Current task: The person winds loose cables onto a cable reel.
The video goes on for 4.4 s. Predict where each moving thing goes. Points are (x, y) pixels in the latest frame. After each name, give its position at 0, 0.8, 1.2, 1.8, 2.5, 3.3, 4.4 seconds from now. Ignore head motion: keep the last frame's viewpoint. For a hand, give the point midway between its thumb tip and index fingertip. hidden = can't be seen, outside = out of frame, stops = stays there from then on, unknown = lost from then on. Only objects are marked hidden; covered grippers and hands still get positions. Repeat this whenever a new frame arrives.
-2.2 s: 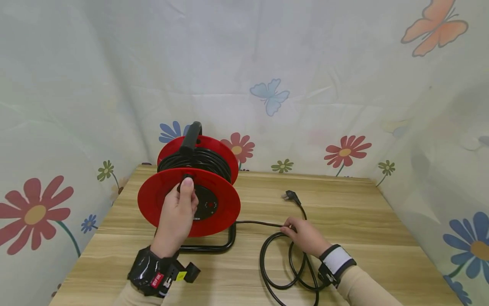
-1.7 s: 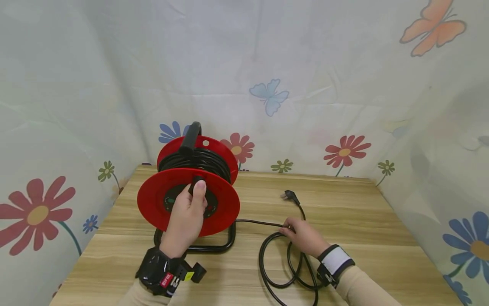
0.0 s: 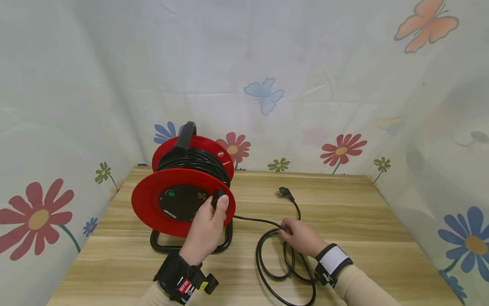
black power cable with plug: (285, 240) (302, 232) (310, 230) (320, 225) (320, 224) (319, 229) (319, 230)
left hand: (231, 204) (233, 206) (234, 208) (234, 207) (237, 211) (237, 212) (237, 224)
right hand: (283, 230) (306, 225) (316, 220) (331, 219) (330, 218) (341, 225) (342, 222)

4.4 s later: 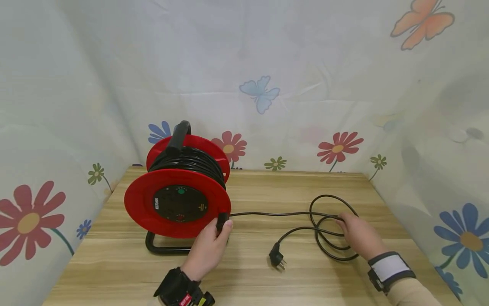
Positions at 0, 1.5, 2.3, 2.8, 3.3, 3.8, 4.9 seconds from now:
black power cable with plug: (316, 229) (308, 234) (327, 232) (326, 232) (323, 234) (317, 236) (310, 235)
left hand: (233, 224) (220, 239) (207, 243) (207, 243) (200, 245) (188, 244) (162, 235)
right hand: (339, 221) (330, 224) (335, 221) (332, 218) (325, 221) (320, 217) (311, 217)

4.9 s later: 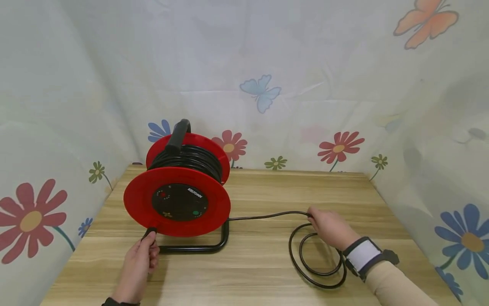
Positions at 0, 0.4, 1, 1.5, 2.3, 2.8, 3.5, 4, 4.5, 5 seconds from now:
black power cable with plug: (310, 235) (327, 232) (325, 229) (315, 230) (297, 234) (285, 235) (275, 235) (268, 236) (269, 237) (307, 241)
left hand: (162, 235) (160, 233) (156, 230) (142, 223) (139, 206) (144, 199) (155, 192) (164, 189) (164, 190) (159, 191)
right hand: (311, 217) (331, 214) (337, 212) (327, 214) (309, 216) (298, 215) (287, 215) (280, 215) (286, 217) (329, 221)

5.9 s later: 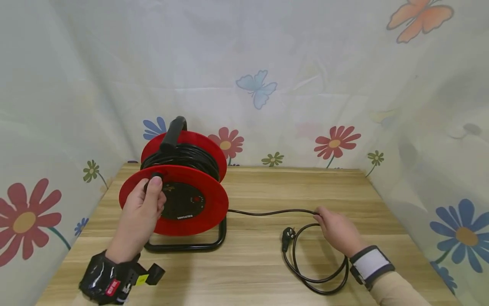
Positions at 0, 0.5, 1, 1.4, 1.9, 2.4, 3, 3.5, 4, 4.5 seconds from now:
black power cable with plug: (301, 242) (297, 244) (292, 244) (288, 245) (282, 246) (278, 246) (279, 246) (315, 225) (327, 236) (325, 236)
left hand: (168, 189) (178, 188) (191, 189) (200, 191) (218, 197) (223, 202) (227, 204) (224, 204) (226, 204) (228, 213)
right hand: (316, 215) (309, 216) (301, 215) (297, 216) (288, 216) (283, 216) (291, 218) (338, 211) (342, 211) (335, 211)

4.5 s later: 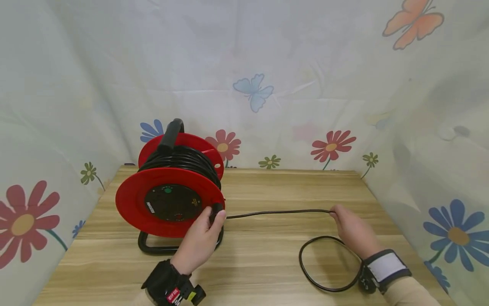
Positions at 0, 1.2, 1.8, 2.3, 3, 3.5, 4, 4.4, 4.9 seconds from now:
black power cable with plug: (322, 237) (314, 241) (317, 242) (317, 238) (314, 236) (313, 234) (309, 232) (308, 231) (305, 230)
left hand: (227, 215) (216, 239) (209, 244) (195, 247) (175, 245) (160, 238) (154, 235) (149, 232) (141, 227)
right hand: (332, 212) (319, 216) (321, 219) (328, 220) (324, 221) (329, 222) (325, 222) (327, 224) (330, 226)

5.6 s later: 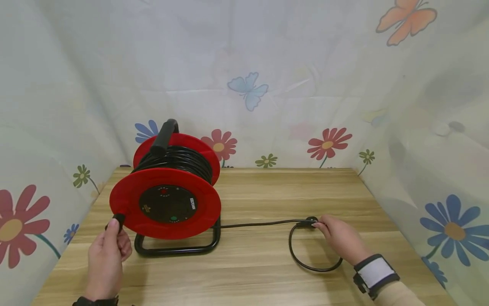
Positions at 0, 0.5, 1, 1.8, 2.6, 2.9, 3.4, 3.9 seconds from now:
black power cable with plug: (296, 229) (296, 229) (296, 231) (290, 234) (286, 239) (286, 240) (285, 246) (283, 246)
left hand: (128, 224) (128, 222) (127, 220) (126, 210) (136, 198) (143, 193) (153, 192) (162, 190)
right hand: (319, 225) (320, 225) (326, 227) (315, 227) (309, 229) (308, 230) (305, 232) (303, 232)

